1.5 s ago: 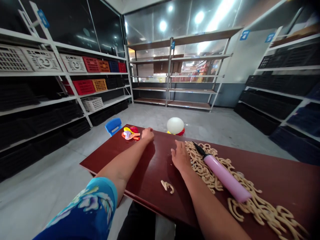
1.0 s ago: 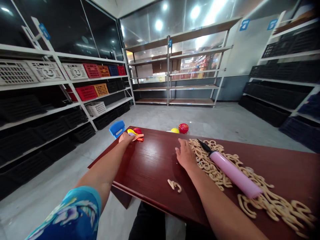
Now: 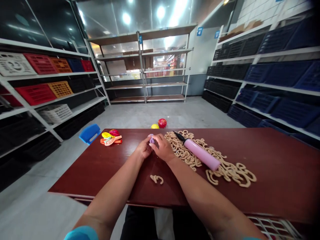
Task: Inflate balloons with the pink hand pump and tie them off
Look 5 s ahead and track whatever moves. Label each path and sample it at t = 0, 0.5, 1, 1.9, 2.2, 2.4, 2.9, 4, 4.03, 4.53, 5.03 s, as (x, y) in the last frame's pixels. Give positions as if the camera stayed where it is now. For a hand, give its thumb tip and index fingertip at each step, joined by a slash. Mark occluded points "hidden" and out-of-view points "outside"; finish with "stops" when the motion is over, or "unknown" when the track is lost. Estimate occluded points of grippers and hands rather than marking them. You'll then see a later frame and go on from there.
lavender balloon: (151, 139) (146, 138) (153, 142) (139, 142) (139, 141) (138, 141) (136, 141) (134, 144) (133, 144) (128, 139) hidden
pink hand pump: (199, 152) (199, 152) (199, 152) (192, 150) (194, 148) (184, 151) (176, 159) (167, 153) (166, 153) (155, 146) (152, 144)
left hand: (151, 136)/(152, 137) (146, 138)/(147, 138) (149, 138)/(160, 149) (138, 136)/(144, 135) (141, 138)/(143, 135) (141, 137)/(142, 135) (143, 140)/(142, 135) (145, 139)/(143, 135) (144, 139)/(142, 135) (131, 134)/(135, 137) (126, 133)/(128, 141)
right hand: (152, 145)/(151, 137) (155, 143)/(153, 143) (158, 140)/(152, 137) (181, 137)/(183, 134) (192, 155)/(195, 143) (186, 159)/(185, 146) (180, 169)/(177, 154) (171, 163)/(169, 149) (170, 162)/(169, 149) (161, 154)/(157, 141) (159, 153)/(162, 136)

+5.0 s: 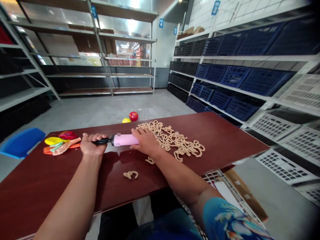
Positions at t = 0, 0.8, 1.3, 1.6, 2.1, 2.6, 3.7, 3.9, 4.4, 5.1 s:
lavender balloon: hidden hidden hidden (84, 114) (4, 83) (74, 109) (67, 103) (71, 101) (36, 75) (63, 83)
pink hand pump: (122, 140) (128, 128) (130, 130) (131, 130) (129, 130) (131, 132) (132, 130) (131, 129) (133, 127) (133, 127)
right hand: (131, 148)/(132, 130) (140, 136)/(143, 129) (140, 138)/(142, 130) (140, 139)/(141, 130) (138, 139)/(139, 131) (138, 141)/(140, 131) (139, 139)/(139, 129) (139, 138)/(140, 129) (140, 136)/(141, 129) (138, 136)/(140, 127)

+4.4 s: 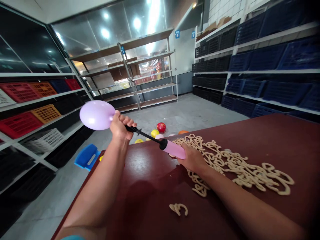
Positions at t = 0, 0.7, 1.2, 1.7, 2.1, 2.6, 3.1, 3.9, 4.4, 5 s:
lavender balloon: (97, 115) (114, 118) (100, 116) (108, 120) (66, 114) (118, 126) (59, 120) (100, 137) (83, 138) (86, 150)
pink hand pump: (173, 149) (172, 148) (177, 149) (172, 151) (173, 152) (174, 148) (177, 149) (177, 150) (181, 150) (178, 150)
left hand: (118, 110)/(118, 123) (137, 114)/(138, 127) (130, 107)/(129, 120) (138, 122)/(139, 134) (109, 113)/(110, 125) (145, 121)/(147, 132) (115, 110)/(118, 124) (131, 125)/(136, 137) (121, 126)/(128, 139) (124, 129)/(130, 141)

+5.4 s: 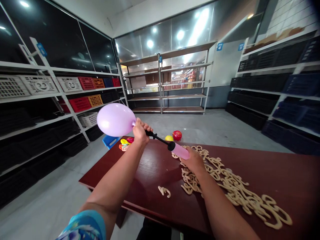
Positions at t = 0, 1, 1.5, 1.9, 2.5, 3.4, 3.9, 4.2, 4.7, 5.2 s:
lavender balloon: (116, 120) (109, 119) (131, 132) (94, 114) (134, 123) (132, 119) (113, 110) (106, 100) (138, 114) (107, 106)
pink hand pump: (179, 151) (177, 153) (175, 153) (171, 152) (174, 152) (178, 151) (176, 150) (178, 150) (178, 151) (175, 150)
left hand: (138, 117)/(140, 127) (132, 117)/(135, 127) (152, 128)/(155, 138) (129, 111)/(131, 123) (155, 125)/(157, 134) (154, 121)/(156, 130) (141, 111)/(141, 121) (139, 107)/(140, 119) (159, 121)/(160, 132) (140, 110)/(141, 120)

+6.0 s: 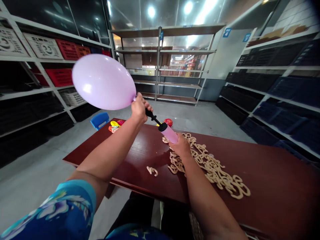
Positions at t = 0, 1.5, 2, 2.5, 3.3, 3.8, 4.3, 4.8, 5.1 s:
lavender balloon: (103, 82) hidden hidden (184, 116) (178, 118) (147, 117) (164, 106) (151, 110) (163, 114)
pink hand pump: (169, 133) (201, 161) (185, 151) stops
short beige cord: (152, 171) (152, 171) (152, 171) (152, 171) (152, 171) (153, 155) (165, 137) (171, 137) (166, 138)
right hand: (170, 142)/(174, 136) (183, 146)/(184, 140) (161, 146)/(162, 136) (166, 138)/(166, 136) (163, 142)/(165, 137) (153, 155)/(153, 156) (167, 137)/(167, 137) (175, 133)/(173, 135) (169, 136)/(169, 137)

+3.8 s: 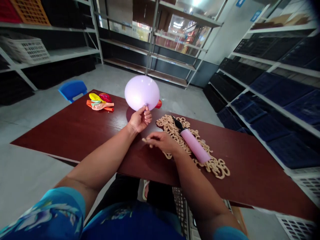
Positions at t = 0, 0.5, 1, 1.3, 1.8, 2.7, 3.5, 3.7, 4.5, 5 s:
lavender balloon: (142, 93) (169, 80) (150, 84) (165, 92) (149, 88) (165, 91) (169, 101) (169, 102) (159, 103) (161, 96)
short beige cord: (147, 141) (163, 121) (169, 122) (164, 122) (160, 122) (162, 123) (164, 120) (166, 120) (163, 123) (163, 122)
left hand: (146, 106)/(147, 110) (159, 116)/(161, 121) (154, 113)/(155, 116) (160, 119)/(161, 123) (155, 112)/(157, 115) (161, 118)/(164, 120) (159, 115)/(158, 122) (161, 120)/(159, 124) (165, 126)/(162, 127) (164, 123)/(161, 126)
right hand: (148, 142)/(148, 143) (166, 122)/(165, 122) (176, 117)/(173, 119) (169, 121)/(168, 121) (165, 125)/(163, 125) (165, 124)/(163, 123) (175, 119)/(172, 119) (179, 119)/(176, 116) (180, 120)/(172, 121) (164, 121)/(162, 120)

